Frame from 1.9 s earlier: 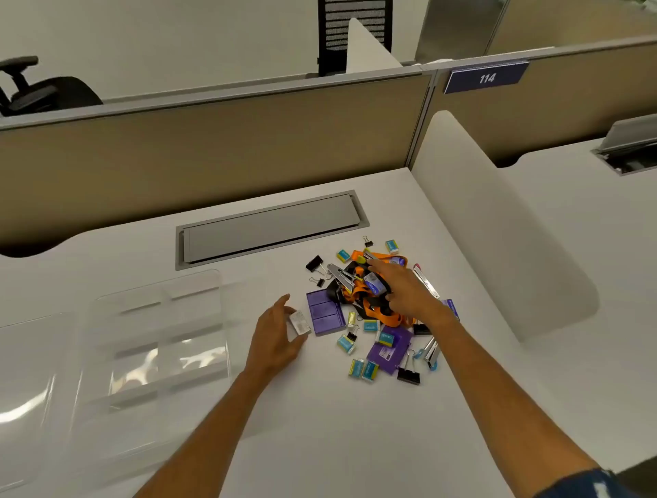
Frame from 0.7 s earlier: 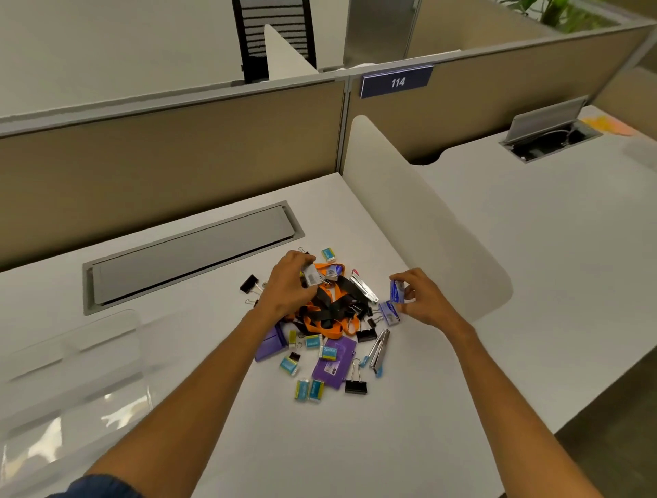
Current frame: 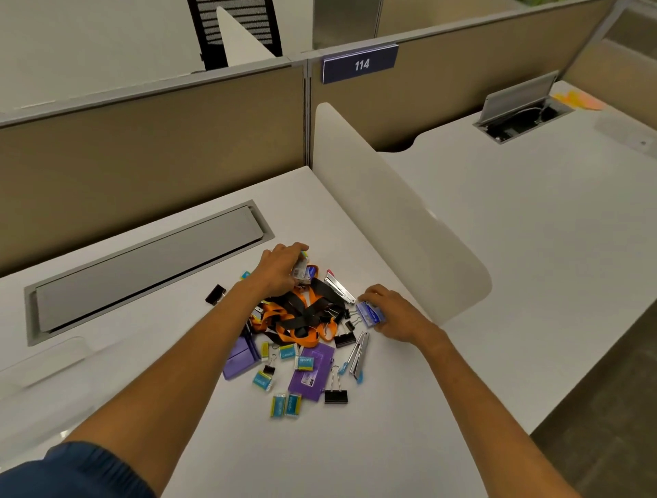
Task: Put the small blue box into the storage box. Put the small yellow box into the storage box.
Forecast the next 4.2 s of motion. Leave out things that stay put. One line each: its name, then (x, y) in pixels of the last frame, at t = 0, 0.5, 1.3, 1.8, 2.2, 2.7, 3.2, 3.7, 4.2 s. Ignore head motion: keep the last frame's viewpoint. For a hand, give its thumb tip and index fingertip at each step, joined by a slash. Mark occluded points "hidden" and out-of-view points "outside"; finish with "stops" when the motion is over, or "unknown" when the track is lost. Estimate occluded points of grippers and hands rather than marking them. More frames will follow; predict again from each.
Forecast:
small blue and white staple boxes: (301, 269) (308, 275) (286, 289) (161, 360) outside outside outside outside outside
small blue staple boxes: (371, 312) (371, 311) (316, 287) (198, 345) outside outside outside outside outside
left hand: (300, 283)/(307, 249) (306, 292)/(318, 271) (302, 303)/(292, 273) (183, 378)/(165, 342) outside outside outside outside (172, 447)/(164, 395)
right hand: (370, 327)/(362, 301) (365, 323)/(364, 301) (307, 307)/(311, 277) (181, 381)/(183, 337) outside outside outside outside/(23, 475) (215, 439)/(220, 390)

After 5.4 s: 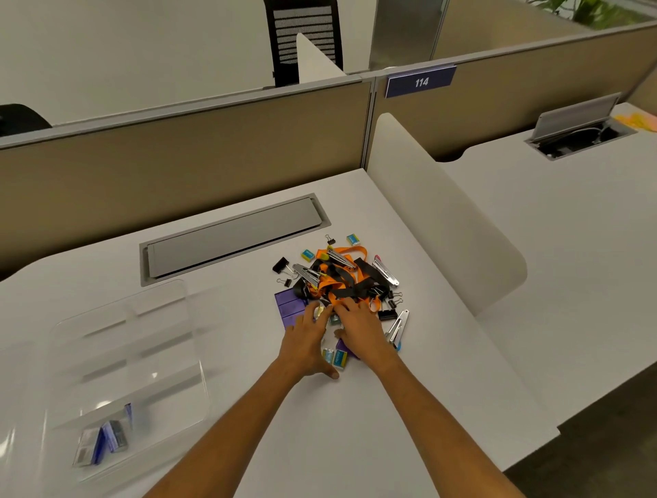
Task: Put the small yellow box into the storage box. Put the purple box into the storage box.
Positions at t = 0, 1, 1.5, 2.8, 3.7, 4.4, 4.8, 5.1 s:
small yellow and teal boxes: (336, 357) (331, 358) (327, 355) (283, 356) (164, 407) stops
left hand: (342, 372)/(328, 304) (321, 367)/(316, 351) (306, 344)/(303, 339) (264, 344)/(275, 342) (115, 408)/(130, 399) (81, 404)/(104, 391) (148, 368)/(164, 362) (240, 338)/(246, 335)
right hand: (337, 328)/(335, 303) (343, 360)/(344, 348) (319, 368)/(331, 339) (293, 338)/(284, 337) (174, 394)/(182, 383) (182, 367)/(189, 352) (242, 349)/(244, 338) (306, 342)/(305, 334)

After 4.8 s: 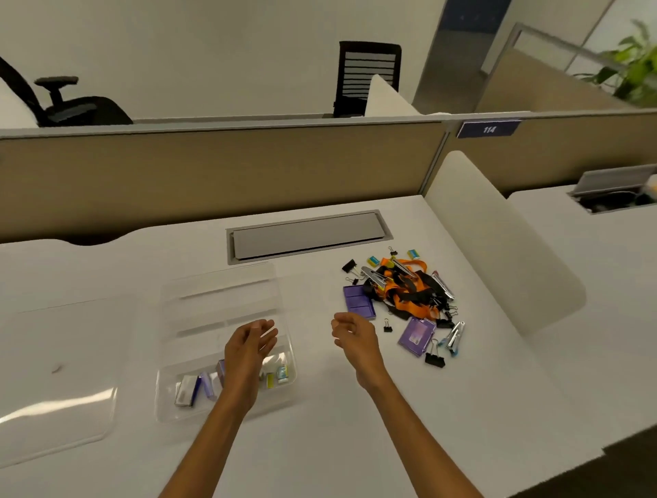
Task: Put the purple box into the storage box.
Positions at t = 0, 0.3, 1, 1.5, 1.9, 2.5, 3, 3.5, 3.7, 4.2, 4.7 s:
purple ridged box: (359, 302) (359, 302) (363, 303) (364, 304) (388, 321) (373, 310) (297, 299) (195, 338) (193, 343) (198, 344) (198, 344)
purple box with white label: (417, 336) (417, 336) (417, 335) (419, 334) (411, 336) (384, 317) (299, 301) (191, 336) (187, 341) (194, 340) hidden
left hand: (262, 325)/(269, 324) (335, 315)/(339, 314) (366, 324)/(355, 282) (369, 325)/(356, 285) (395, 344)/(387, 301) (390, 335)/(369, 292) (285, 328)/(252, 285) (139, 338)/(143, 312) (138, 341)/(144, 316) (171, 314)/(168, 298) (294, 295)/(297, 278)
right hand: (338, 324)/(337, 316) (388, 329)/(387, 323) (413, 350)/(431, 317) (413, 349)/(432, 314) (409, 354)/(414, 312) (389, 324)/(391, 298) (306, 293)/(303, 286) (200, 320)/(202, 315) (197, 326)/(203, 320) (247, 283)/(249, 282) (348, 301)/(347, 302)

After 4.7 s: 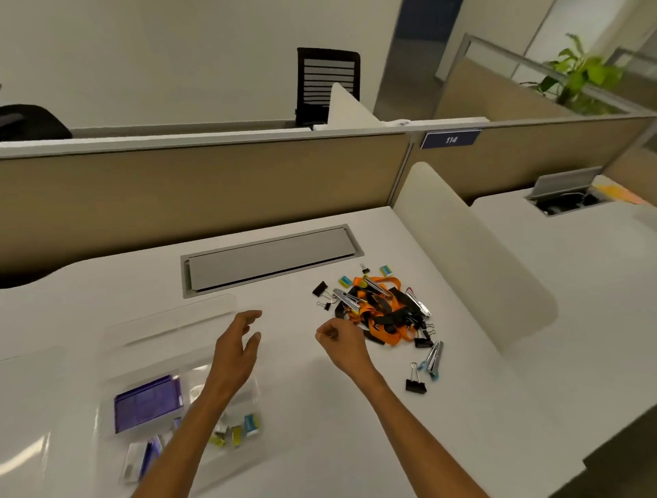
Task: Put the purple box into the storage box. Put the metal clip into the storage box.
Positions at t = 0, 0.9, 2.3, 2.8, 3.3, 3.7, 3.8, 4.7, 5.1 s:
yellow metal staplers: (347, 300) (350, 301) (375, 288) (373, 287) (263, 310) (222, 364) (230, 365) (231, 361) (210, 375)
blue and pink metal staplers: (433, 359) (432, 356) (413, 302) (433, 295) (388, 296) (313, 333) (309, 340) (294, 363) (233, 351)
left hand: (258, 335)/(260, 315) (346, 314)/(354, 293) (373, 286)/(373, 278) (369, 285)/(373, 274) (248, 324)/(255, 306) (203, 374)/(209, 355) (202, 376)/(211, 356) (226, 378)/(215, 375) (163, 357)/(168, 346)
right hand: (319, 335)/(318, 335) (424, 357)/(447, 356) (411, 313)/(419, 306) (426, 301)/(432, 306) (377, 305)/(381, 313) (305, 345)/(309, 349) (299, 350)/(304, 354) (282, 375)/(289, 382) (228, 364)/(239, 359)

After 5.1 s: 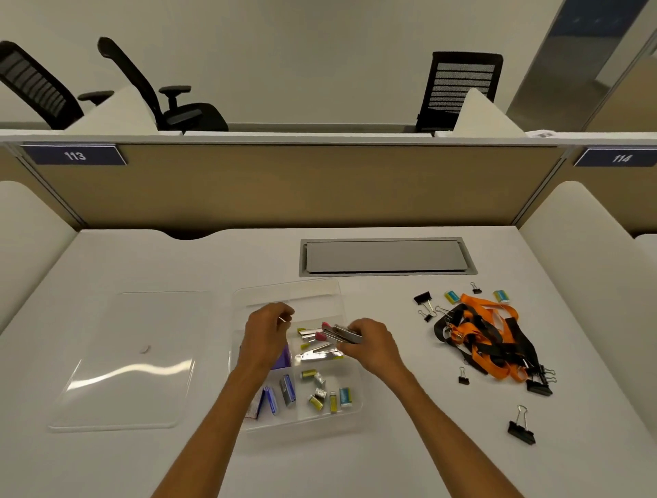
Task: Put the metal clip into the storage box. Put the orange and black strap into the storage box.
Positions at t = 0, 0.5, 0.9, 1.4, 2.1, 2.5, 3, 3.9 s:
blue and pink metal staplers: (339, 334) (310, 333) (306, 335) (328, 337) stops
orange and black straps: (488, 339) (488, 339) (488, 339) (488, 339) (488, 339) (490, 339) (489, 339) (522, 307)
left hand: (285, 322)/(290, 313) (269, 347)/(267, 339) (281, 346)/(285, 339) (339, 339)/(343, 324) (464, 361)/(476, 337) (472, 350)/(497, 321) (490, 330)/(495, 330) (542, 300)/(543, 256)
right hand: (334, 344)/(344, 342) (313, 336)/(321, 325) (311, 351)/(312, 337) (369, 340)/(371, 329) (521, 381)/(534, 366) (492, 362)/(507, 325) (509, 339)/(504, 334) (540, 281)/(536, 261)

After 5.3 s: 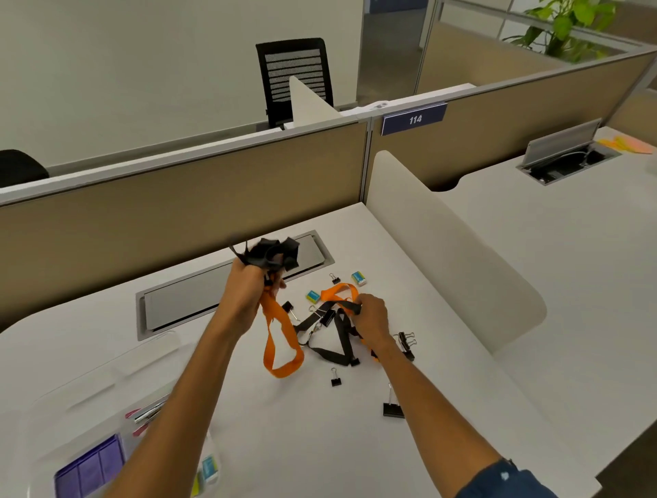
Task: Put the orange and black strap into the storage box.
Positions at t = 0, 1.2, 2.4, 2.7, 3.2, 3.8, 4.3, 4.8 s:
orange and black straps: (298, 300) (319, 286) (94, 282) outside outside (22, 372) (84, 394) (94, 402)
right hand: (354, 311)/(356, 309) (368, 243)/(352, 234) (92, 225)/(70, 204) outside outside (4, 335)/outside (82, 383)/(63, 375) (95, 405)/(92, 388)

